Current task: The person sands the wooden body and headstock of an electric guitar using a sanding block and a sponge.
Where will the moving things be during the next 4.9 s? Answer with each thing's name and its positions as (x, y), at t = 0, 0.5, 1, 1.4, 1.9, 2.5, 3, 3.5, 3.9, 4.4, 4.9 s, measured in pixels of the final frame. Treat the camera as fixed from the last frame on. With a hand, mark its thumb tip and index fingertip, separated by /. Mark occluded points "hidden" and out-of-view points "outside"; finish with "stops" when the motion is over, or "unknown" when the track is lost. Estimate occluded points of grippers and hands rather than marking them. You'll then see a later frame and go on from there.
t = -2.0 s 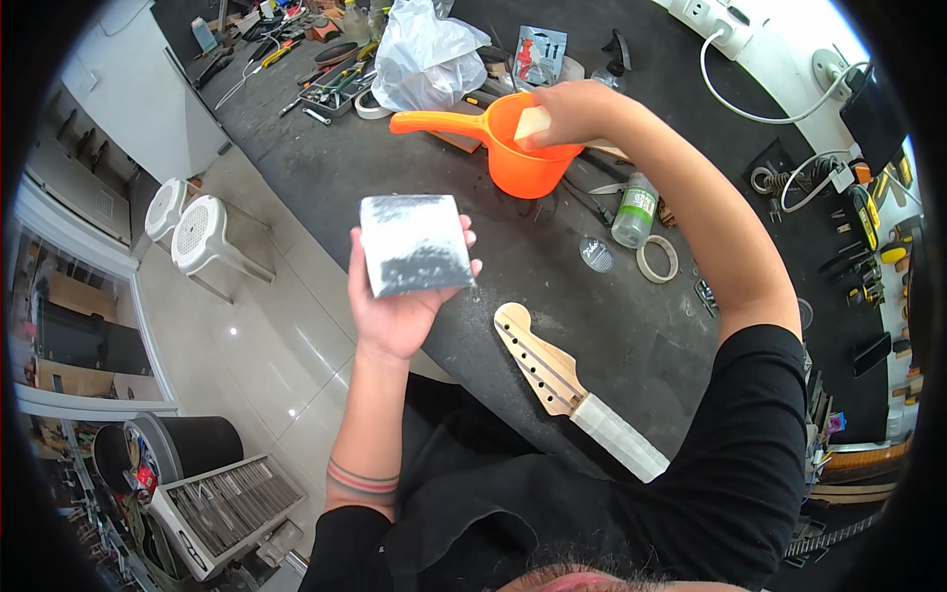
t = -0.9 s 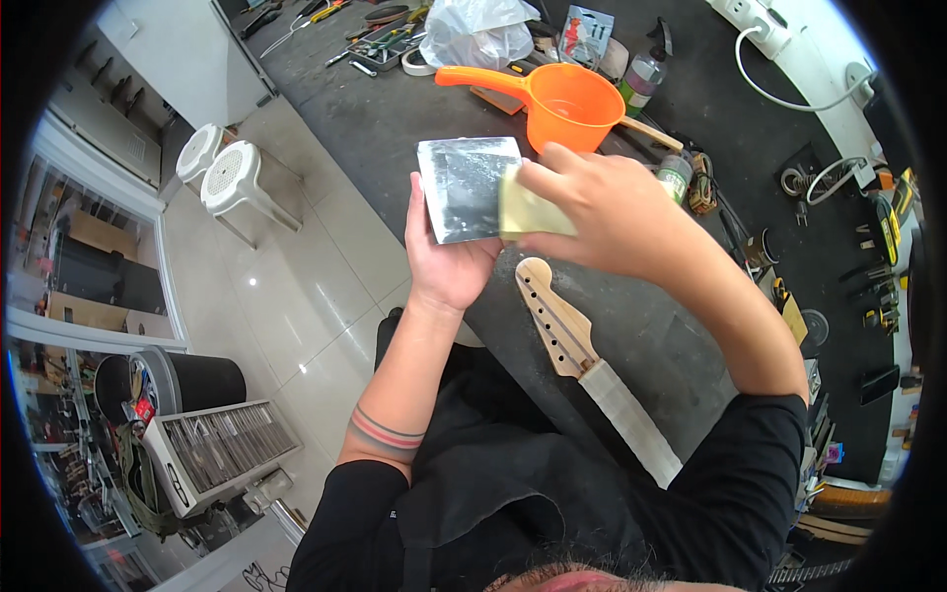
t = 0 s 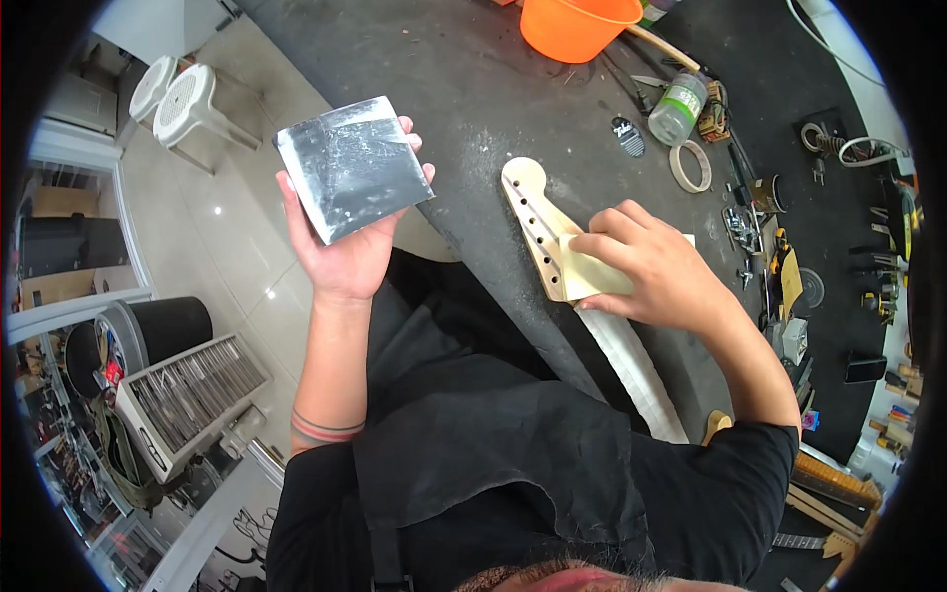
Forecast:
square sanding block with dark sandpaper: (354, 167) (348, 178) (438, 165) (515, 177) (533, 236) (521, 227) (527, 191) (504, 216) (495, 176) (517, 246) (476, 207)
pale yellow sponge: (610, 266) (601, 257) (609, 114) (671, 204) (674, 205) (671, 203) (666, 200) (672, 201) (701, 195) (663, 208) (659, 205)
left hand: (267, 173)/(362, 112) (255, 187)/(355, 114) (443, 204)/(435, 142) (537, 226)/(535, 176) (540, 266)/(546, 209) (522, 261)/(538, 205) (533, 229)/(541, 175) (511, 257)/(524, 199) (514, 228)/(523, 175) (518, 296)/(538, 237) (480, 250)/(496, 192)
right hand: (587, 295)/(580, 239) (584, 292)/(568, 235) (609, 120)/(604, 82) (710, 148)/(649, 143) (704, 158)/(650, 139) (706, 158)/(649, 135) (704, 154)/(647, 131) (704, 158)/(649, 140) (733, 159)/(683, 123) (703, 157)/(636, 145) (696, 153)/(629, 143)

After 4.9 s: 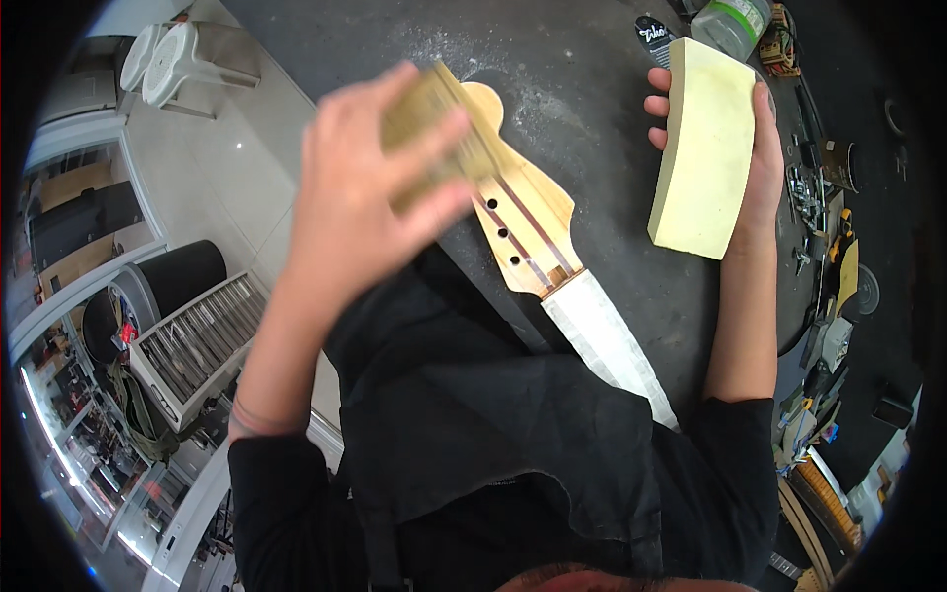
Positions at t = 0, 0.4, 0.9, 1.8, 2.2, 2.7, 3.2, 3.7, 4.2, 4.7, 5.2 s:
square sanding block with dark sandpaper: (436, 136) (468, 160) (448, 157) (451, 161) (489, 208) (500, 156) (466, 136) (508, 200) (495, 126) (509, 185) (549, 181)
pale yellow sponge: (706, 148) (704, 146) (703, 143) (696, 143) (699, 145) (698, 145) (693, 142) (693, 145) (685, 142) stops
left hand: (446, 191)/(462, 115) (474, 220)/(493, 147) (471, 234)/(480, 152) (474, 222)/(476, 141) (501, 264)/(513, 185) (516, 213)/(517, 136) (488, 186)/(484, 110) (526, 259)/(530, 184) (516, 195)/(519, 119) (520, 239)/(529, 166) (560, 237)/(569, 169)

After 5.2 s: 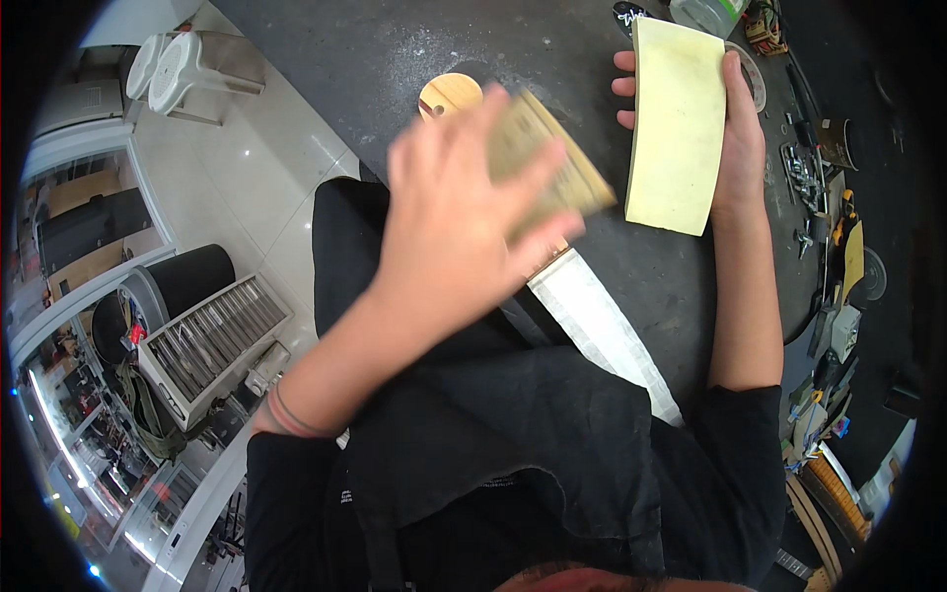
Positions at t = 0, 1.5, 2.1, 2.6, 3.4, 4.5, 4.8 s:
square sanding block with dark sandpaper: (539, 166) (455, 122) (457, 189) (339, 55) (379, 123) (242, 86) (269, 89)
pale yellow sponge: (676, 126) (681, 127) (683, 127) (688, 128) outside (606, 95) (662, 112)
left hand: (553, 222)/(557, 153) (476, 192)/(484, 120) (469, 249)/(479, 168) (374, 85)/(345, 26) (266, 123)/(391, 28) (129, 160)/outside (149, 153)/outside
right hand: (726, 51)/(633, 36) (735, 56)/(640, 40) (739, 59)/(643, 44) (745, 61)/(653, 39) outside (552, 42)/(582, 11) (680, 23)/(633, 31)

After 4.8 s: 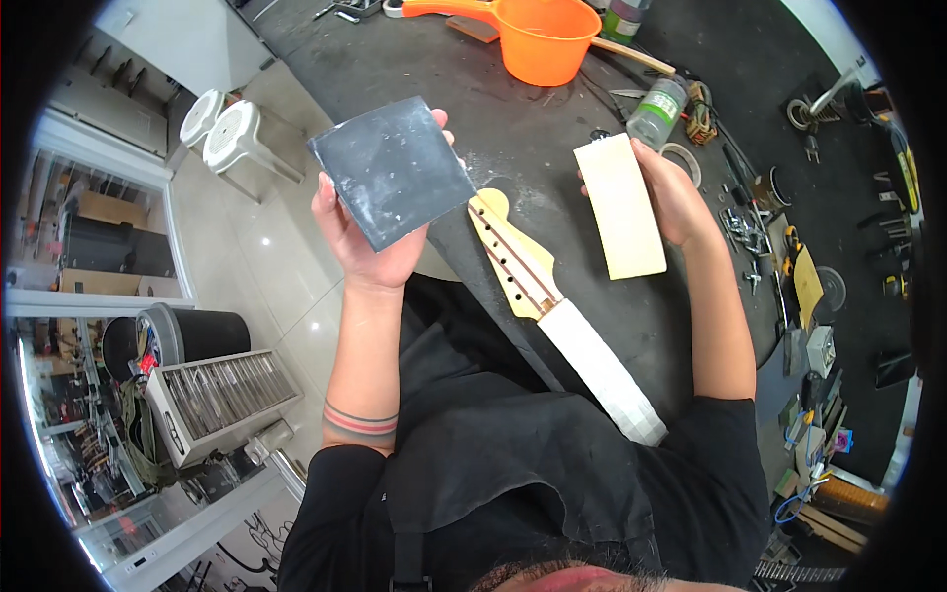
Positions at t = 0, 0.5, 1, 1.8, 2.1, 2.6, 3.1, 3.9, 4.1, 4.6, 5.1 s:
square sanding block with dark sandpaper: (392, 170) (393, 173) (452, 182) (462, 178) (478, 168) (476, 169) (463, 201) (479, 201) (477, 202) (496, 183) (477, 196)
pale yellow sponge: (621, 206) (630, 238) (637, 226) stops
left hand: (307, 177)/(393, 107) (316, 174)/(389, 114) (417, 189)/(438, 130) (458, 238)/(442, 159) (475, 240)/(470, 160) (461, 230)/(475, 163) (413, 193)/(444, 197) (437, 185)/(455, 198) (435, 184)/(453, 198) (465, 221)/(485, 187) (517, 288)/(444, 146)
right hand: (631, 139)/(602, 151) (621, 171)/(604, 173) (453, 235)/(487, 152) (461, 266)/(470, 149) (478, 261)/(487, 139) (480, 260)/(488, 145) (479, 273)/(474, 155) (492, 271)/(484, 116) (493, 272)/(484, 117) (494, 269)/(505, 93) (493, 288)/(506, 85)

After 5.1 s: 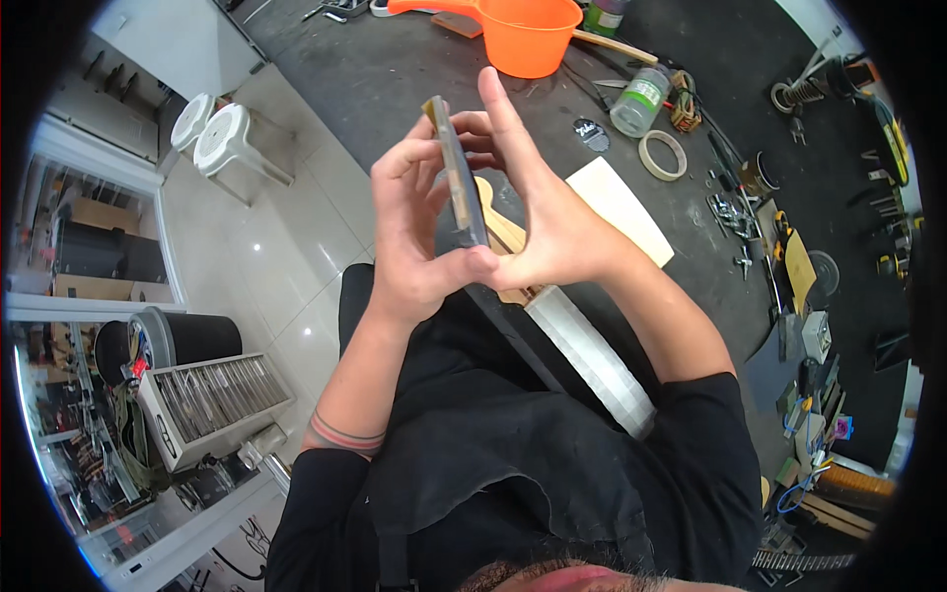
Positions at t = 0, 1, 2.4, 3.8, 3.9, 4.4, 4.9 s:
square sanding block with dark sandpaper: (457, 175) (470, 227) (453, 214) (479, 264) (455, 218) (478, 261) (506, 246)
left hand: (499, 264)/(424, 129) (485, 272)/(493, 213) (478, 267)/(482, 210) (491, 310)/(501, 250) (470, 253)/(474, 199) (494, 306)/(502, 246) (519, 286)/(522, 233)
right hand: (477, 268)/(485, 68) (549, 237)/(547, 231) (554, 244)/(542, 219) (556, 237)/(544, 210) stops

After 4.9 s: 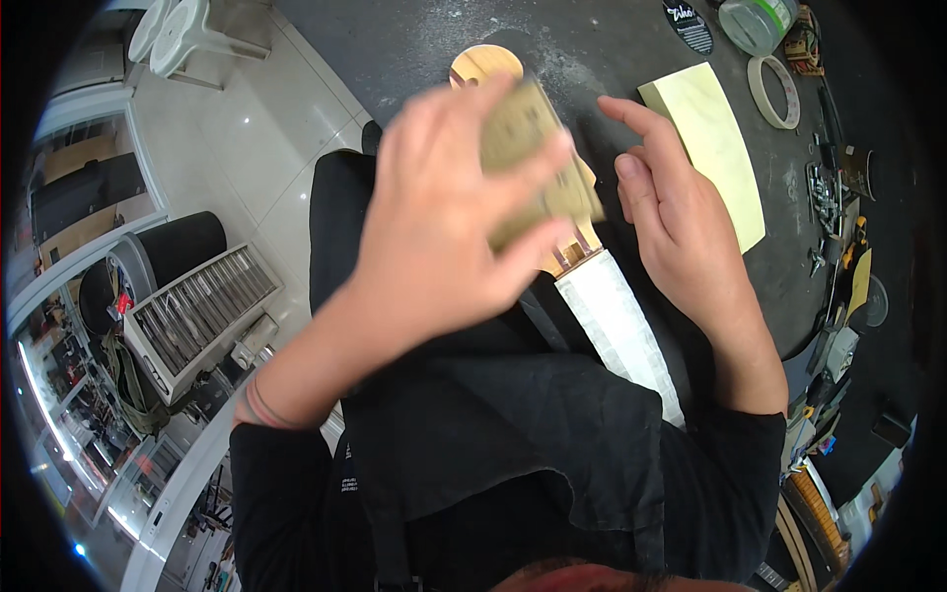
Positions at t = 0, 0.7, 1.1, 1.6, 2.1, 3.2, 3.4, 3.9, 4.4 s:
square sanding block with dark sandpaper: (534, 164) (511, 155) (484, 96) (497, 142) (493, 138) stops
left hand: (547, 228)/(563, 148) (527, 216)/(545, 135) (514, 159)/(522, 82) (516, 195)/(525, 116) (524, 204)/(506, 103) (518, 198)/(500, 109) (518, 196)/(500, 107) (518, 190)/(496, 111) (522, 189)/(509, 120)
right hand: (619, 159)/(607, 108) (623, 157)/(615, 94) (617, 157)/(610, 99) (577, 190)/(571, 161) (567, 190)/(563, 172) (562, 190)/(558, 178) (563, 185)/(561, 178) (571, 174)/(560, 168) (568, 175)/(565, 167)

